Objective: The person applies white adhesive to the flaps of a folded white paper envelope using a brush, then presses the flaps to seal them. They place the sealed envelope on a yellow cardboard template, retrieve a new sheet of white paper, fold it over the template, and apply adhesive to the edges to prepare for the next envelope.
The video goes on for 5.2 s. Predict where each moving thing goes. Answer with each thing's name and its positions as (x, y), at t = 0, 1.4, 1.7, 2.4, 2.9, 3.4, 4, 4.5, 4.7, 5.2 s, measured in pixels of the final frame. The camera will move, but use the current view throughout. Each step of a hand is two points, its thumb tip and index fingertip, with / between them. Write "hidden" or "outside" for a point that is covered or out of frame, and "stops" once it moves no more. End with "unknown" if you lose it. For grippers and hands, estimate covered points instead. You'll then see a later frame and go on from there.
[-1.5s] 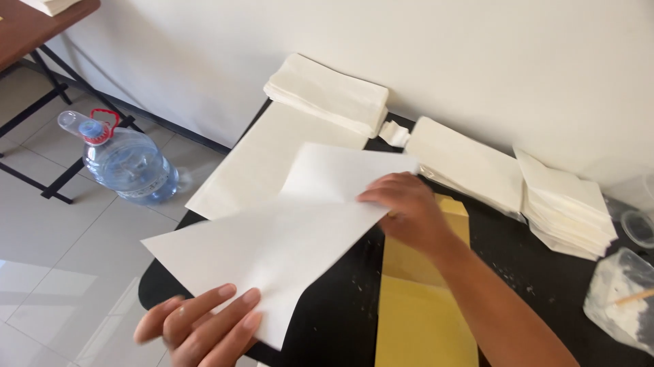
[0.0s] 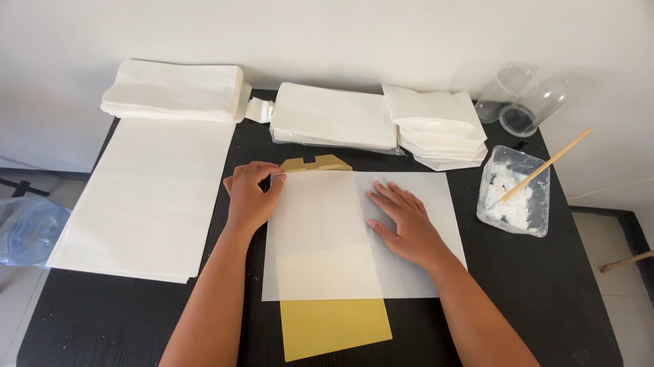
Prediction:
white paper sheet: (363, 236) (366, 224) (354, 220) stops
yellow cardboard template: (329, 280) (195, 217) (196, 227) (341, 269) (341, 272) (345, 276) stops
left hand: (280, 177)/(283, 172) (82, 169)/(92, 165) (127, 163)/(138, 165) (319, 175)/(322, 175) (321, 181)/(321, 184) (324, 184)/(322, 193) (325, 186)/(323, 195) (327, 188)/(324, 196) (326, 188)/(322, 195) (333, 197)/(328, 180)
right hand: (369, 220)/(368, 194) (367, 215)/(364, 187) (384, 208)/(391, 180) (397, 200)/(404, 176) (400, 197)/(404, 176) (391, 200)/(403, 174) (391, 198)/(403, 174) (385, 201)/(402, 173) stops

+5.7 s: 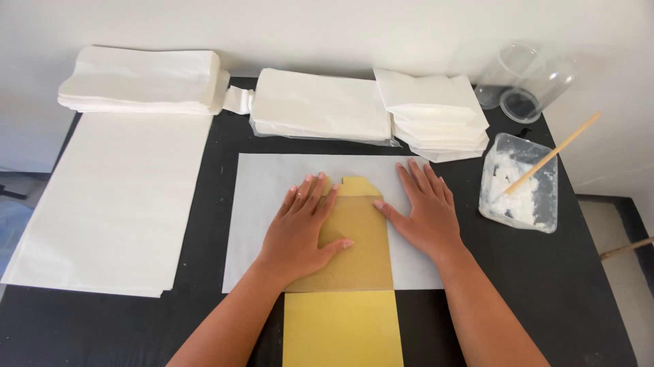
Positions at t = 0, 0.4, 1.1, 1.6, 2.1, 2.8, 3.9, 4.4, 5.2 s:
white paper sheet: (339, 221) (339, 221) (339, 221) (334, 223) (335, 221) (332, 221) (312, 220) (308, 220) (321, 220)
left hand: (353, 243)/(337, 188) (352, 242)/(336, 188) (352, 242)/(336, 188) (352, 242)/(337, 188) (351, 242)/(336, 188) (351, 243)/(335, 194) (326, 217)/(329, 194) (342, 230)/(332, 188) (338, 220)/(341, 190)
right hand: (376, 201)/(397, 168) (375, 202)/(397, 168) (397, 208)/(421, 179) (387, 222)/(408, 184) (421, 208)/(454, 172) (420, 208)/(438, 171) (341, 219)/(341, 171) (344, 202)/(347, 170) (361, 317)/(376, 270)

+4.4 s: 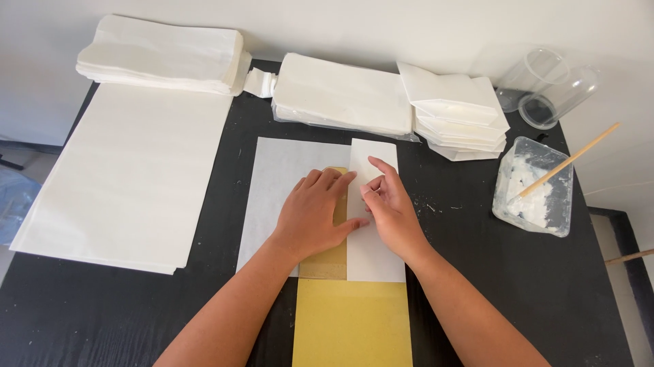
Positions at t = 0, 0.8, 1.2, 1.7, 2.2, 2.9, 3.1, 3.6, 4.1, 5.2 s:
white paper sheet: (329, 208) (340, 209) (343, 210) (353, 210) (348, 213) (342, 213) (338, 211) (336, 213) (335, 212) (367, 221)
left hand: (362, 220)/(353, 178) (357, 210)/(362, 180) (362, 191)/(353, 165) (395, 159)/(355, 154) (366, 160)/(353, 157) (411, 251)/(412, 216) (407, 223)/(403, 188) (402, 208)/(402, 175) (406, 199)/(404, 170) (375, 325)/(383, 272)
right hand: (366, 192)/(369, 161) (372, 307)/(390, 263) (373, 308)/(389, 264) (377, 309)/(393, 265) (377, 310)/(391, 267) (376, 307)/(388, 266) (377, 308)/(387, 269) (378, 310)/(391, 270) (379, 311)/(391, 269) (407, 319)/(417, 277)

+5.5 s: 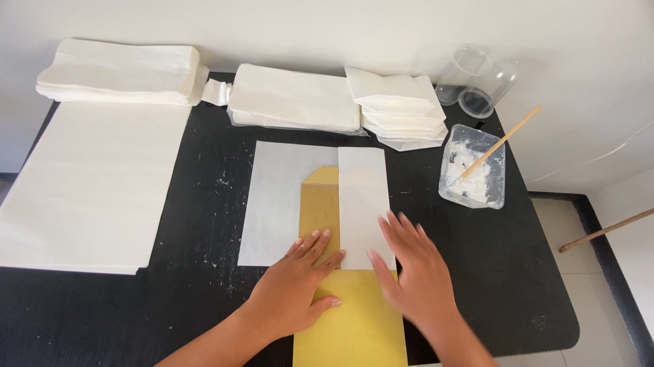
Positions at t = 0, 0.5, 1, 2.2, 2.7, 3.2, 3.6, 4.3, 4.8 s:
white paper sheet: (322, 206) (322, 206) (322, 206) (317, 202) (319, 201) (323, 202) (346, 203) stops
left hand: (340, 301)/(344, 251) (343, 275)/(336, 247) (296, 178)/(271, 148) (274, 171)/(246, 161) (269, 177)/(272, 191) (269, 193)/(262, 198) (308, 179)/(311, 192) (343, 190)/(342, 206) (338, 213)/(341, 198)
right hand: (371, 253)/(378, 217) (339, 180)/(338, 158) (332, 180)/(338, 160) (330, 181)/(338, 160) (334, 181)/(339, 159) (341, 182)/(340, 159) (341, 182)/(342, 157) (346, 183)/(343, 156) (343, 177)/(349, 152)

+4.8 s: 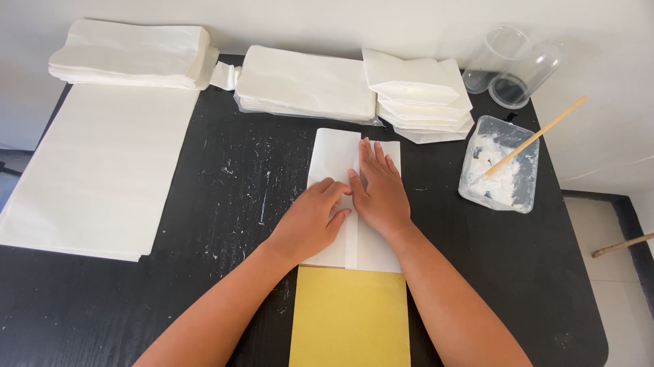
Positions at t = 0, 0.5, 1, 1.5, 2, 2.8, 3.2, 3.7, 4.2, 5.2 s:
white paper sheet: (353, 201) (353, 203) (353, 200) (350, 200) (349, 201) (385, 210) stops
left hand: (343, 211)/(348, 195) (357, 229)/(350, 192) (371, 241)/(359, 199) (363, 245)/(348, 211) (357, 242)/(351, 204) (360, 237)/(372, 210) (368, 241)/(374, 216) (362, 174)/(355, 149) (355, 288)/(349, 254) (372, 299)/(344, 296)
right hand: (351, 173)/(360, 145) (350, 173)/(360, 144) (360, 162)/(364, 135) (288, 195)/(300, 174) (286, 150)/(296, 135) (377, 181)/(387, 151) (378, 188)/(386, 157) (386, 185)/(387, 156) stops

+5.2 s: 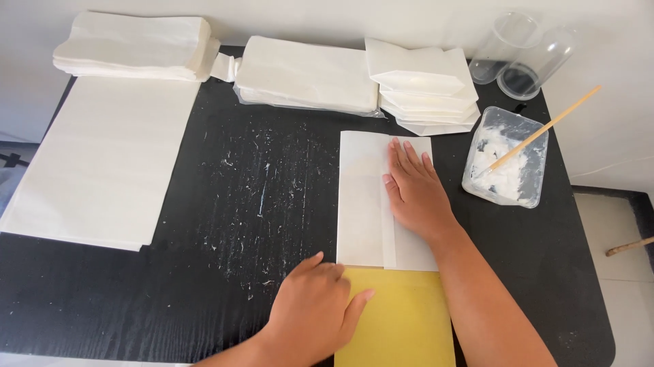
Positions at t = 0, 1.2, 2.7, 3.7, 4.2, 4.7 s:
white paper sheet: (386, 200) (384, 199) (362, 197) stops
wooden-handled glue brush: (543, 129) (543, 129) (543, 129) (543, 129) (546, 132) (643, 127)
left hand: (369, 291)/(341, 287) (367, 236)/(376, 203) (406, 277)/(402, 232) (406, 273)/(406, 231) stops
right hand: (389, 176)/(388, 146) (389, 175)/(387, 148) (392, 167)/(390, 143) (545, 138)/(539, 120) (550, 136)/(554, 117) (608, 133)/(621, 125)

